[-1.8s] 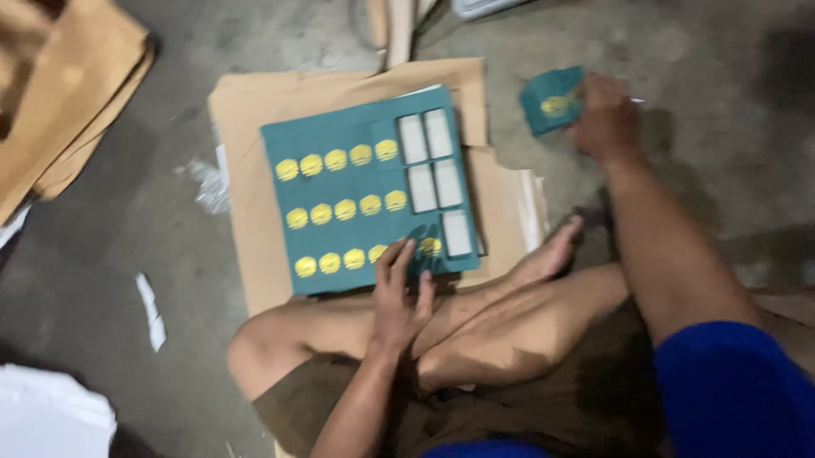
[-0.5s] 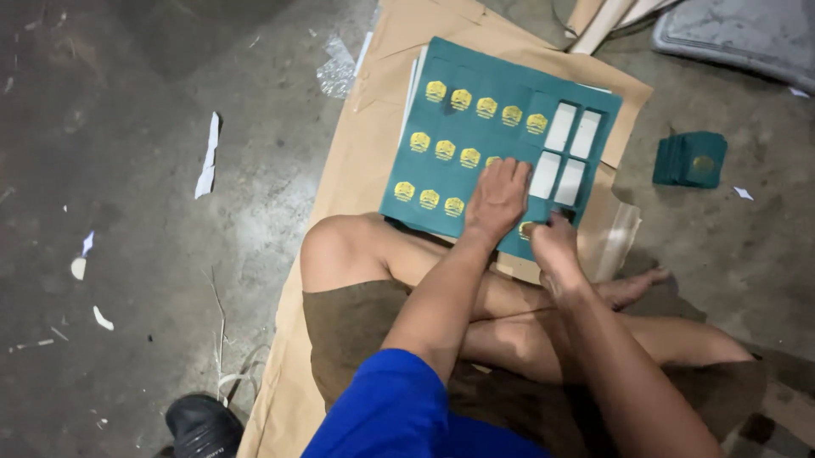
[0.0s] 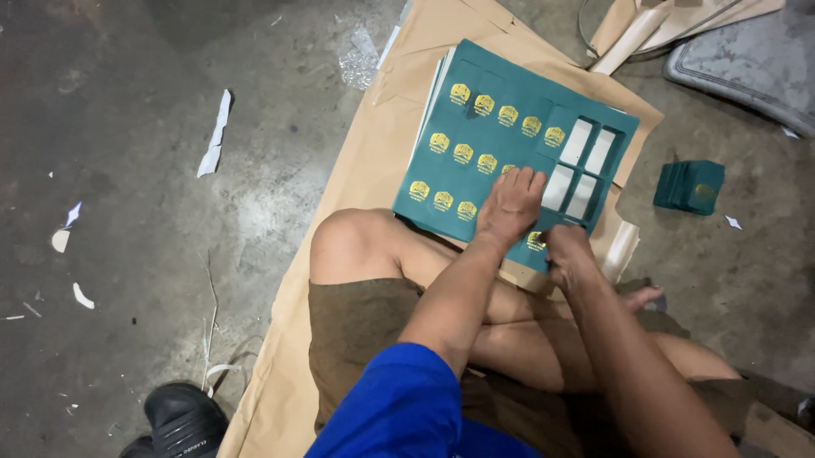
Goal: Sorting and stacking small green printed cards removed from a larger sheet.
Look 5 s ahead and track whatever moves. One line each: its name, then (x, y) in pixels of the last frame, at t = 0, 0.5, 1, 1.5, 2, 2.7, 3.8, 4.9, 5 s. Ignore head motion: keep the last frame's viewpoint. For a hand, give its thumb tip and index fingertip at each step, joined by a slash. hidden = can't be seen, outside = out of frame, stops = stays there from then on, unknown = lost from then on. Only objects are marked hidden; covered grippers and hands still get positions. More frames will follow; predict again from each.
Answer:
small stack of green cards: (540, 237) (542, 235) (550, 236) (553, 236) (560, 243) (576, 267) (583, 407) outside outside
left hand: (532, 192)/(539, 185) (539, 189)/(542, 182) (539, 189)/(545, 176) (556, 198)/(531, 203) (548, 227)/(532, 211) (551, 232)/(537, 219) (558, 364)/(556, 324) (570, 376)/(573, 365) (569, 390)/(587, 373)
right hand: (542, 233)/(542, 233) (553, 213)/(543, 222) (552, 214)/(540, 215) (547, 213)/(542, 221) (565, 214)/(549, 223) (567, 266)/(585, 240) (584, 407)/(614, 361) outside/(582, 429) outside/(582, 452)

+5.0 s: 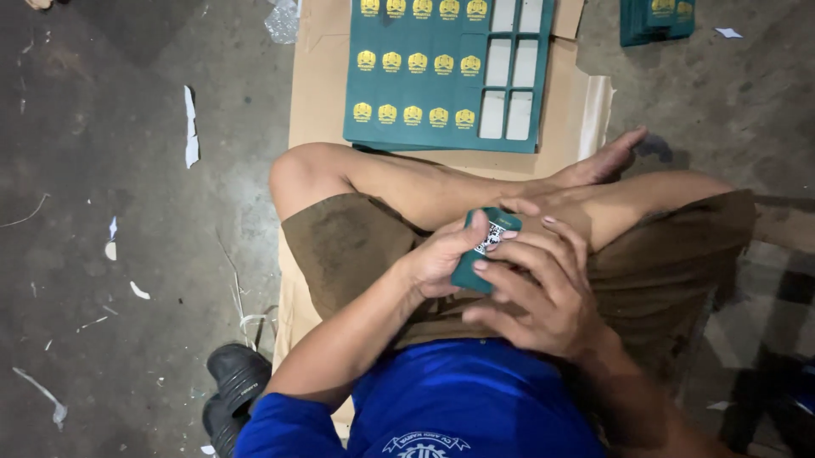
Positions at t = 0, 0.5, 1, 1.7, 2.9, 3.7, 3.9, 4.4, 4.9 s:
small stack of green cards: (486, 249) (486, 227) (520, 236) (506, 233) (473, 217) (490, 231) (485, 231) (490, 240) (499, 255)
left hand: (483, 214)/(525, 207) (462, 178)/(494, 194) (519, 265)/(512, 176) (487, 196)/(517, 216) (467, 195)/(476, 189) (483, 201)/(484, 205) (473, 198)/(479, 209) (477, 197)/(485, 217) (481, 215)/(497, 235)
right hand: (473, 307)/(491, 258) (489, 271)/(522, 219) (524, 240)/(538, 181) (516, 245)/(518, 226) (545, 244)/(530, 217) (502, 246)/(516, 223) (501, 255)/(507, 222) (516, 255)/(515, 231) (542, 254)/(528, 248)

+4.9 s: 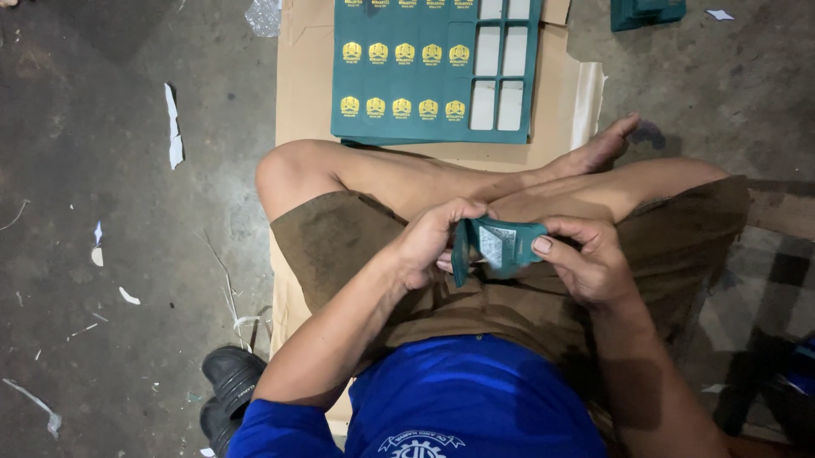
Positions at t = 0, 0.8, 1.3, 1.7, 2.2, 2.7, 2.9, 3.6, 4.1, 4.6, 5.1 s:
small stack of green cards: (497, 246) (493, 254) (491, 255) (490, 254) (488, 239) (528, 219) (548, 216) (645, 38) outside outside outside
left hand: (477, 206)/(494, 225) (485, 214)/(498, 233) (484, 215)/(498, 233) (489, 212)/(499, 235) (497, 200)/(497, 205) (560, 248)/(550, 177) (578, 274)/(590, 161) (515, 196)/(487, 108) (485, 163)/(477, 110) (485, 158)/(479, 109) (484, 158)/(482, 115)
right hand: (540, 243)/(526, 237) (549, 252)/(528, 245) (551, 250)/(527, 243) (551, 247)/(527, 248) (540, 245)/(512, 230) (533, 242)/(528, 231) (552, 232)/(547, 220) (634, 77)/(659, 74) (697, 6)/outside (675, 12)/outside (667, 21)/outside

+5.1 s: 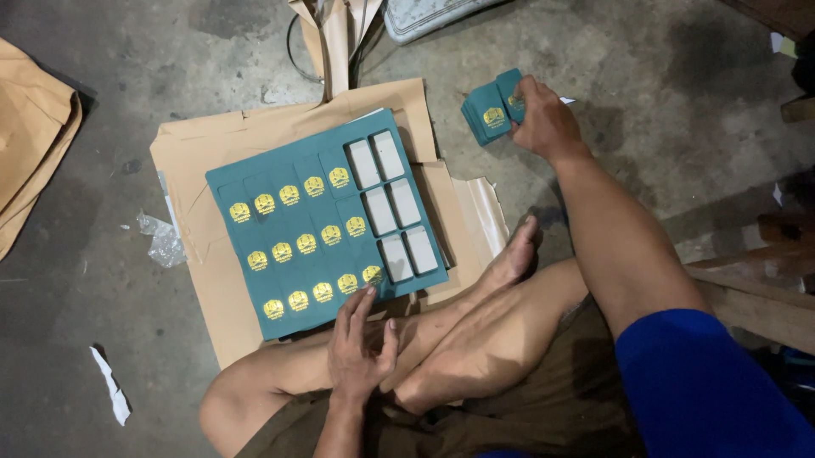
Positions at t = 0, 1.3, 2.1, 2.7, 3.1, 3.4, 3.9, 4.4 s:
small stack of green cards: (337, 172) (318, 158) (317, 163) (314, 160) (316, 165) (316, 162) (330, 167) (317, 178)
left hand: (389, 321)/(371, 288) (285, 178)/(282, 162) (286, 178)/(283, 167) (291, 177)/(273, 141) (288, 173)/(277, 146) (323, 163)/(304, 172) (325, 155)/(319, 164) (313, 165)/(311, 179)
right hand: (510, 124)/(520, 93) (332, 169)/(340, 143) (328, 146)/(332, 140) (323, 133)/(322, 140) (327, 136)/(319, 139) (327, 142)/(325, 147) (334, 135)/(331, 143) (321, 155)/(317, 151)

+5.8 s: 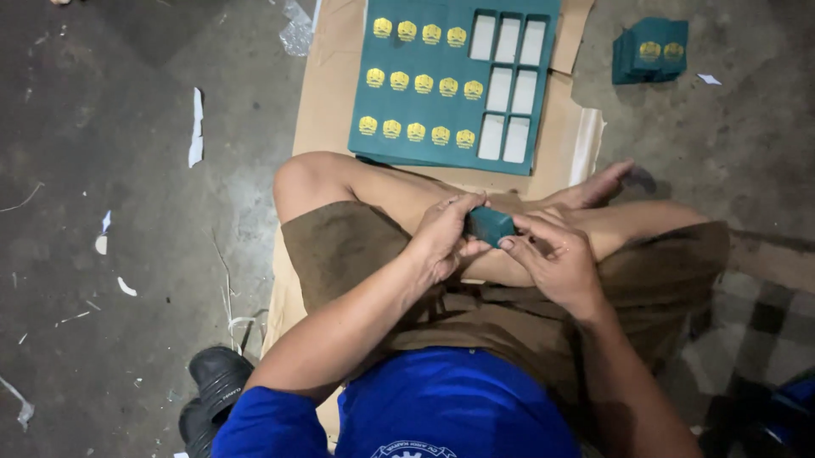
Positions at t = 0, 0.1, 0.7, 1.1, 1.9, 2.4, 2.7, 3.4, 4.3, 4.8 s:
small stack of green cards: (490, 226) (493, 229) (494, 259) (493, 263) (489, 245) (495, 231) (488, 239) (500, 254) (494, 263) (491, 260)
left hand: (479, 193)/(486, 203) (480, 193)/(491, 210) (489, 224)/(505, 254) (493, 228)/(511, 248) (487, 220)/(491, 220) (481, 205)/(491, 205) (480, 206)/(488, 218) (480, 218)/(481, 237) (478, 222)/(498, 243) (480, 219)/(503, 239)
right hand: (505, 241)/(509, 215) (506, 243)/(512, 221) (545, 258)/(532, 246) (553, 260)/(530, 245) (546, 233)/(503, 222) (514, 246)/(530, 217) (510, 263)/(509, 230) (531, 269)/(523, 252) (547, 273)/(532, 265) (549, 267)/(534, 259)

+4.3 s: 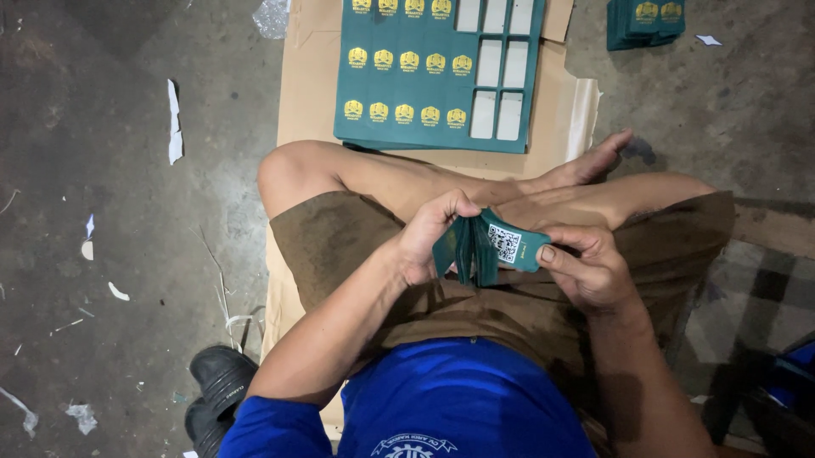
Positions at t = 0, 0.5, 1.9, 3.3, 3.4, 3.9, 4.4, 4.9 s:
small stack of green cards: (490, 246) (487, 243) (532, 199) outside outside outside outside outside
left hand: (471, 204)/(493, 226) (473, 201)/(499, 221) (546, 239)/(564, 154) (502, 127)/(487, 69) (502, 126)/(489, 69) (501, 122)/(494, 71) (500, 124)/(495, 79) (429, 59)/(425, 47)
right hand: (545, 252)/(529, 246) (547, 246)/(531, 239) (536, 222)/(542, 212) outside (680, 9)/outside (667, 14)/outside (660, 25)/outside outside

